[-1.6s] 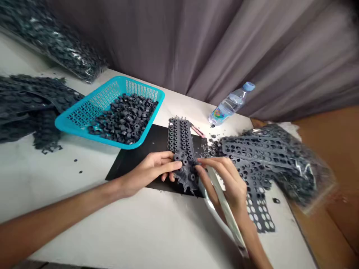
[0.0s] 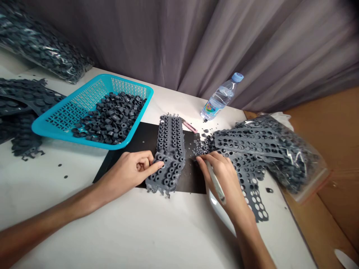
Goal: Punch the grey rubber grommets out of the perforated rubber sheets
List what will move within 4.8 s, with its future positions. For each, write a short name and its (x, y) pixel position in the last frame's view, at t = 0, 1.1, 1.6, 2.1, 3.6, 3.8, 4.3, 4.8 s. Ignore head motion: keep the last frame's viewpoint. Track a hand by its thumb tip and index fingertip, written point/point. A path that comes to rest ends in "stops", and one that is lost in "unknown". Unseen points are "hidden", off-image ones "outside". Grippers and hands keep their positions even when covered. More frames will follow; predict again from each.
grey rubber grommet sheet: (169, 153) (170, 150) (168, 143) (167, 138) (167, 136) (167, 137) (168, 139) (167, 141)
white pen-shaped tool: (215, 182) (190, 180) (192, 171) (194, 163) (207, 175) (203, 175) (205, 177) (206, 178)
left hand: (163, 164)/(145, 171) (167, 177)/(174, 152) unknown
right hand: (198, 157)/(198, 163) (179, 169)/(174, 164) unknown

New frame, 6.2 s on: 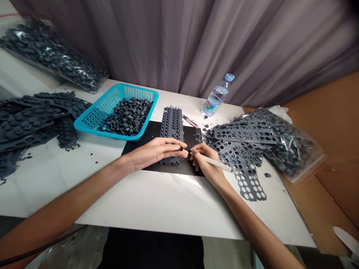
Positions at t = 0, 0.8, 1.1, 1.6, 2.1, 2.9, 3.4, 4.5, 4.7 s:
white pen-shaped tool: (213, 161) (210, 165) (209, 163) (208, 167) (202, 164) (200, 168) (213, 160) (208, 161) (195, 162)
grey rubber grommet: (182, 149) (183, 150) (182, 147) (127, 113) hidden hidden hidden hidden hidden
left hand: (180, 146)/(186, 146) (182, 149)/(193, 147) (183, 142)/(191, 142) (134, 111)/(134, 112) (174, 156)/(175, 153) (174, 134)/(172, 137) (181, 149)/(185, 151) (185, 153)/(189, 149) (184, 153)/(188, 148)
right hand: (193, 150)/(193, 152) (191, 150)/(190, 154) (189, 152)/(189, 159) (186, 154)/(182, 157) (182, 159)/(181, 160) (182, 161)/(181, 162) (192, 147)/(191, 151) (192, 148)/(191, 149) (193, 150)/(188, 145)

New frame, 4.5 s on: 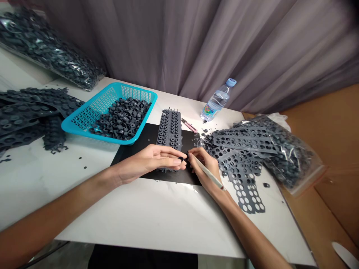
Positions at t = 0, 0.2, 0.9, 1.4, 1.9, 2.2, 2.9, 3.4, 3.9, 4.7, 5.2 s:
white pen-shaped tool: (208, 173) (193, 172) (182, 172) stops
pink thread snips: (188, 126) (188, 126) (188, 125) (187, 117) (197, 157) (194, 156) (189, 157) (189, 157) (195, 156) (202, 145) (190, 124)
grey rubber grommet: (181, 159) (178, 157) (179, 156) (179, 156) (179, 151) (179, 152) (179, 155) (179, 155) (180, 156) (174, 142) (112, 112)
left hand: (183, 162)/(187, 157) (182, 162)/(186, 156) (181, 160)/(189, 156) (181, 159)/(190, 154) (178, 155)/(187, 149) (178, 154)/(185, 150) (178, 159)/(187, 150) (178, 159)/(189, 150) (179, 159)/(187, 151) (171, 144)/(177, 139) (116, 109)/(121, 108)
right hand: (190, 155)/(189, 155) (191, 156)/(186, 151) (188, 126)/(189, 122) (191, 119)/(189, 120) (198, 162)/(193, 148) (197, 163)/(192, 147) (193, 164)/(188, 145) (193, 165)/(188, 146) (198, 162)/(193, 146) (202, 149)/(201, 138) (191, 124)/(192, 124)

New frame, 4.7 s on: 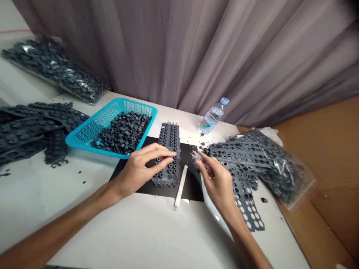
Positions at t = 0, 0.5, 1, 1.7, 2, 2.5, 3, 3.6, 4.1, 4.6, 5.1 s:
white pen-shaped tool: (181, 186) (181, 186) (181, 186) (181, 190) (179, 199) (206, 191) (209, 186) (204, 191) (205, 193) (201, 193) (209, 190)
pink thread snips: (200, 161) (188, 138) (185, 136) (187, 139) stops
grey rubber grommet: (173, 158) (116, 127) hidden hidden hidden hidden hidden hidden hidden hidden hidden
left hand: (170, 159)/(176, 156) (120, 124)/(124, 123) (174, 178)/(179, 170) (171, 180)/(178, 174) (171, 181)/(175, 174) (175, 179)/(178, 175) (173, 178)/(177, 177) (172, 178)/(176, 178) (173, 178)/(176, 178) (173, 177)/(175, 182) (176, 167)/(176, 168)
right hand: (200, 164)/(199, 153) (190, 138)/(190, 137) (184, 137)/(186, 136) (188, 175)/(185, 173) (195, 189)/(196, 192) (192, 180)/(197, 181) (188, 174)/(188, 179) (181, 179)/(181, 179) (181, 179)/(181, 181) (181, 182)/(180, 184) (186, 173)/(187, 176)

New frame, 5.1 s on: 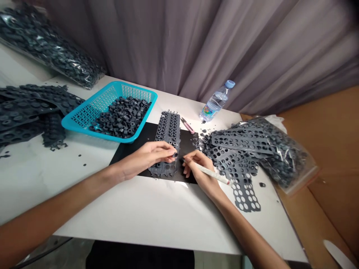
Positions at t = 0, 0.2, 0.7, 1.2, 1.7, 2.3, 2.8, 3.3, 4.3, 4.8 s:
white pen-shaped tool: (209, 172) (209, 171) (208, 172) (208, 175) (210, 182) (203, 183) (201, 181) (208, 178) (200, 179) (201, 174)
left hand: (175, 150)/(176, 152) (176, 153)/(180, 154) (177, 153)/(181, 154) (177, 152)/(183, 153) (177, 148)/(183, 151) (179, 152)/(181, 147) (180, 154)/(181, 148) (179, 154)/(181, 148) (168, 164)/(170, 161) (172, 166)/(176, 162)
right hand: (186, 157)/(186, 159) (187, 155)/(187, 160) (185, 156)/(186, 161) (186, 157)/(184, 159) (191, 155)/(187, 159) (181, 159)/(184, 161) (185, 157)/(190, 157) (193, 155)/(194, 159) (177, 165)/(177, 168) (178, 164)/(178, 167)

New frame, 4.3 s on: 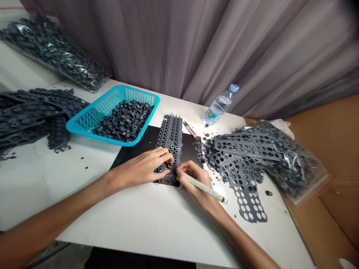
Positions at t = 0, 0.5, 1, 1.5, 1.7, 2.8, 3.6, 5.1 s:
white pen-shaped tool: (202, 187) (203, 181) (203, 183) (203, 184) (200, 189) (201, 185) (212, 178) (209, 179)
left hand: (170, 169)/(172, 166) (173, 172)/(177, 167) (173, 169)/(176, 169) (171, 169)/(173, 170) (172, 168)/(174, 171) (173, 158)/(174, 161) (177, 159)/(182, 161) (177, 161)/(183, 161)
right hand: (178, 171)/(178, 174) (180, 170)/(180, 172) (180, 170)/(180, 173) (180, 172)/(181, 175) (180, 173)/(181, 178) (181, 174)/(181, 177) (190, 161)/(190, 165) (188, 162)/(188, 166)

